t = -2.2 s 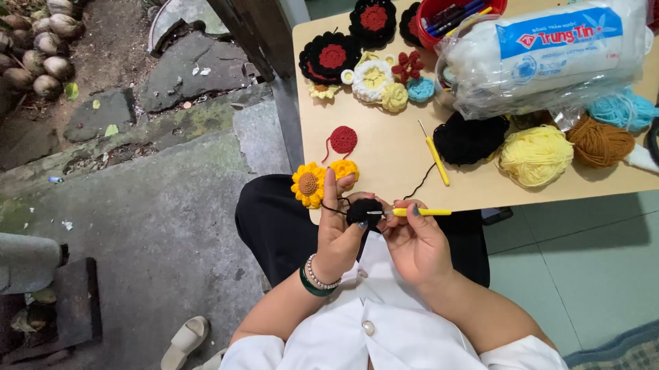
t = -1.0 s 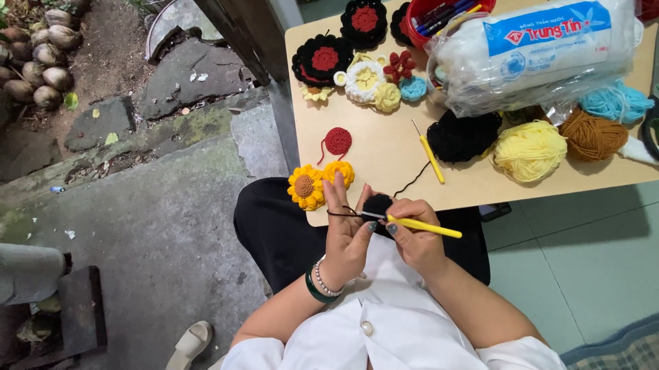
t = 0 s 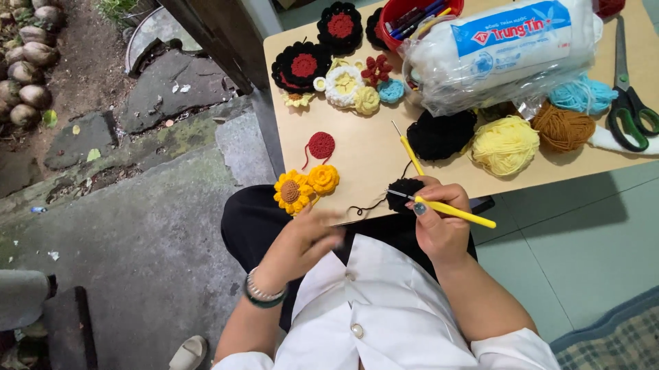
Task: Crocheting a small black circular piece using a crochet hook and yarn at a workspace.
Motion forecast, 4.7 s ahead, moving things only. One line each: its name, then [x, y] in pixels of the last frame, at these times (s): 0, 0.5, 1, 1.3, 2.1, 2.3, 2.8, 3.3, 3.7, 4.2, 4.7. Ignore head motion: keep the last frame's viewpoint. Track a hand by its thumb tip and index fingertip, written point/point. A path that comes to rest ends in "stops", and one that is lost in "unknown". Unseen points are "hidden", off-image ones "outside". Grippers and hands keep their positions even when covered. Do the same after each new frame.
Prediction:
small black crocheted circle: [405, 195] [394, 199] [381, 201] [369, 195] [361, 204] [359, 202] [355, 203] [354, 203] [356, 212] [356, 214] [352, 210]
yellow-handled crochet hook: [445, 209] [433, 212] [420, 210] [414, 213] [406, 214] [405, 213] [398, 214] [402, 211] [406, 216] [405, 213] [400, 221]
left hand: [344, 239]/[346, 235] [373, 216]/[372, 226] [368, 219]/[361, 228] [340, 202]/[358, 211] [360, 211]/[356, 196] [357, 208]/[351, 198] [354, 207]/[347, 198] [357, 209]/[354, 210] [338, 212]/[329, 224] [337, 223]/[332, 211] [351, 209]/[348, 202]
right hand: [416, 203]/[427, 200] [405, 205]/[413, 205] [395, 203]/[400, 202] [391, 207]/[395, 206] [385, 206]/[387, 209] [386, 205]/[388, 208] [384, 209]/[387, 206] [385, 203]/[387, 203] [389, 210]/[392, 206] [391, 209]/[392, 205] [381, 216]/[384, 212]

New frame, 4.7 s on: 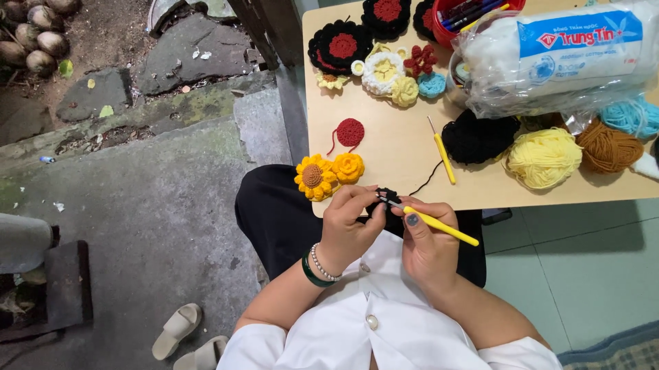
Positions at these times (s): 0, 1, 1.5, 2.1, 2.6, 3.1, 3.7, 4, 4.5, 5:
small black crocheted circle: [384, 203] [386, 218] [389, 218] [384, 213] [386, 216] [384, 212] [384, 216] [381, 215] [384, 226] [377, 223]
yellow-handled crochet hook: [432, 222] [435, 238] [438, 234] [464, 214] [429, 234] [446, 223] [447, 225] [450, 220] [450, 222] [443, 232]
left hand: [384, 203]/[382, 195] [372, 206]/[379, 202] [377, 207]/[385, 206] [378, 206]/[383, 208] [382, 207]/[386, 209] [388, 217]/[383, 173] [382, 221]/[372, 174] [387, 223]/[387, 175] [396, 228]/[395, 182] [381, 225]/[383, 185]
right hand: [413, 214]/[416, 210] [410, 228]/[416, 224] [415, 228]/[417, 228] [477, 200]/[442, 205] [403, 214]/[394, 208] [421, 215]/[417, 219] [420, 216]/[418, 220] [423, 216]/[422, 215] [414, 229]/[406, 230] [410, 230]/[400, 232]

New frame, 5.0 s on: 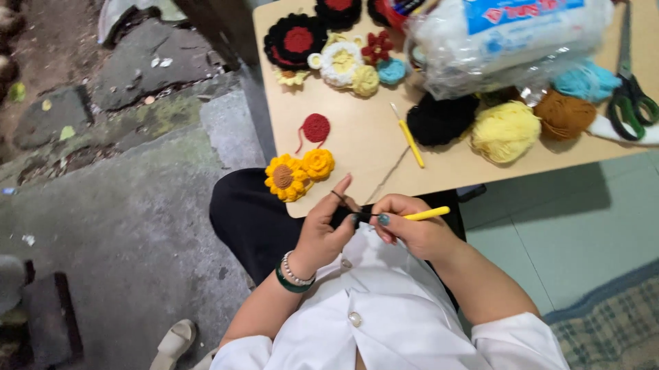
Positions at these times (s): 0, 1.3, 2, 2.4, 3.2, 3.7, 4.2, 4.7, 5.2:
small black crocheted circle: [348, 216] [339, 210] [349, 207] [327, 210] [322, 213] [330, 212] [360, 184] [354, 187] [357, 192]
yellow-handled crochet hook: [412, 217] [388, 141] [378, 146] stops
plastic bag of cotton stuffing: [511, 37] [511, 37] [511, 37] [511, 37] [511, 9] outside outside [505, 5] [505, 5]
left hand: [353, 217]/[349, 177] [344, 214]/[342, 167] [357, 213]/[359, 175] [336, 215]/[336, 188] [332, 215]/[334, 190] [338, 214]/[342, 197] [359, 178]/[356, 156] [365, 193]/[370, 159] [367, 197]/[373, 163]
right hand: [381, 218]/[372, 222] [390, 154]/[397, 132] [443, 163]/[439, 148] [639, 113]/[654, 119] [456, 85]/[463, 72] [437, 68]/[431, 59] [444, 37]/[433, 32] [387, 164]/[381, 167] [380, 185]/[394, 188]

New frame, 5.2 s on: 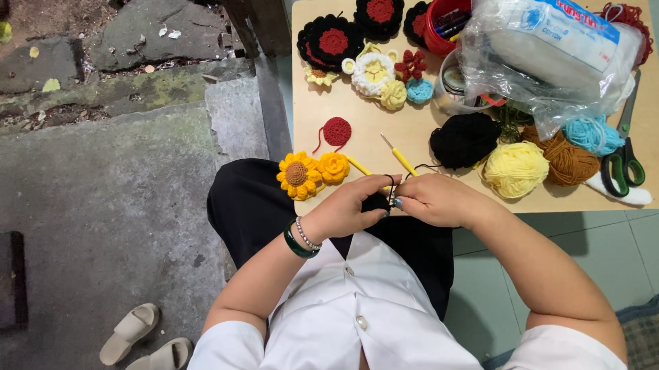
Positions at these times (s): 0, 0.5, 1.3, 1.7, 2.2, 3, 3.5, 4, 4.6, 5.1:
small black crocheted circle: [376, 203] [371, 202] [366, 203] [366, 207] [370, 213] [364, 204] [365, 202] [358, 202] [364, 199] [368, 207]
purple thread snips: [395, 193] [417, 162] [427, 174] stops
left hand: [385, 210]/[397, 178] [379, 207]/[388, 160] [374, 204]/[374, 162] [368, 186]/[373, 164] [375, 201]/[379, 167] [362, 211]/[355, 170] [358, 207]/[355, 181] [358, 201]/[354, 181] [358, 203]/[356, 179] [359, 208]/[354, 177]
right hand: [397, 201]/[408, 206] [421, 172]/[416, 155] [408, 179]/[401, 179] [401, 172]/[398, 173] [425, 152]/[423, 155] [359, 227]/[388, 203] [371, 206]/[382, 199] [362, 211]/[370, 192] [352, 211]/[371, 189] [372, 210]/[378, 196]

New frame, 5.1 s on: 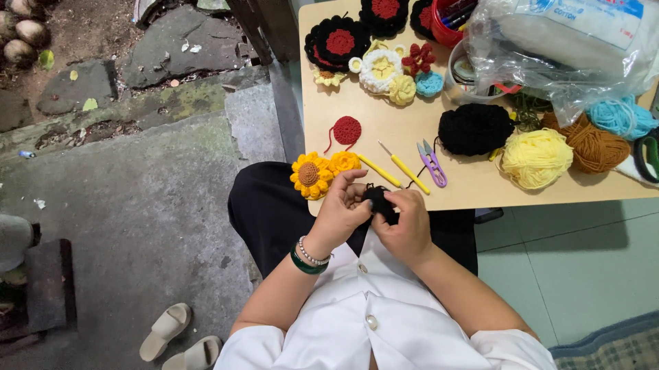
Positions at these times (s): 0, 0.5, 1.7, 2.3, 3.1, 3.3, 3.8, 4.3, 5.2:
small black crocheted circle: [380, 203] [387, 210] [374, 194] [370, 189] [402, 130] [381, 141] [381, 146] [370, 154] [382, 170]
left hand: [371, 205]/[365, 174] [381, 221]/[378, 189] [364, 176]/[390, 185] [359, 179]/[373, 178] [378, 170]/[364, 134] [399, 174]/[387, 99] [351, 128]/[377, 117] [372, 126]/[374, 133] [354, 167]/[369, 138]
right hand: [384, 206]/[388, 192] [395, 199]/[411, 174] [363, 213]/[374, 172] [387, 199]/[382, 189] [427, 99]/[423, 117] [409, 92]/[419, 106] [382, 81]/[382, 90] [385, 68]/[385, 77] [371, 188]/[390, 152]

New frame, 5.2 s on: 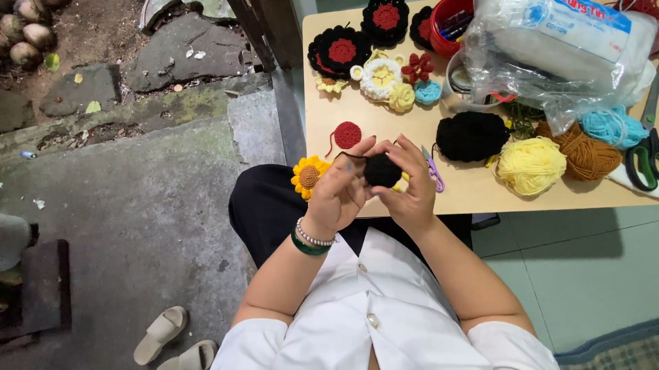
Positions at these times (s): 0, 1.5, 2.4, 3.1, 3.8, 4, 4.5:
small black crocheted circle: [382, 171] [378, 196] [367, 209] [366, 213] [350, 193] [359, 193] [363, 203]
left hand: [355, 167]/[370, 140] [365, 193]/[367, 155] [342, 207]/[341, 195] [365, 228]/[363, 217] [352, 206]/[339, 181] [360, 205]/[348, 181] [358, 213]/[358, 192]
right hand: [371, 188]/[390, 154] [390, 203]/[376, 174] [381, 208]/[369, 197] [381, 206]/[365, 206] outside/[438, 369] outside/[413, 364] [387, 354]/[379, 329]

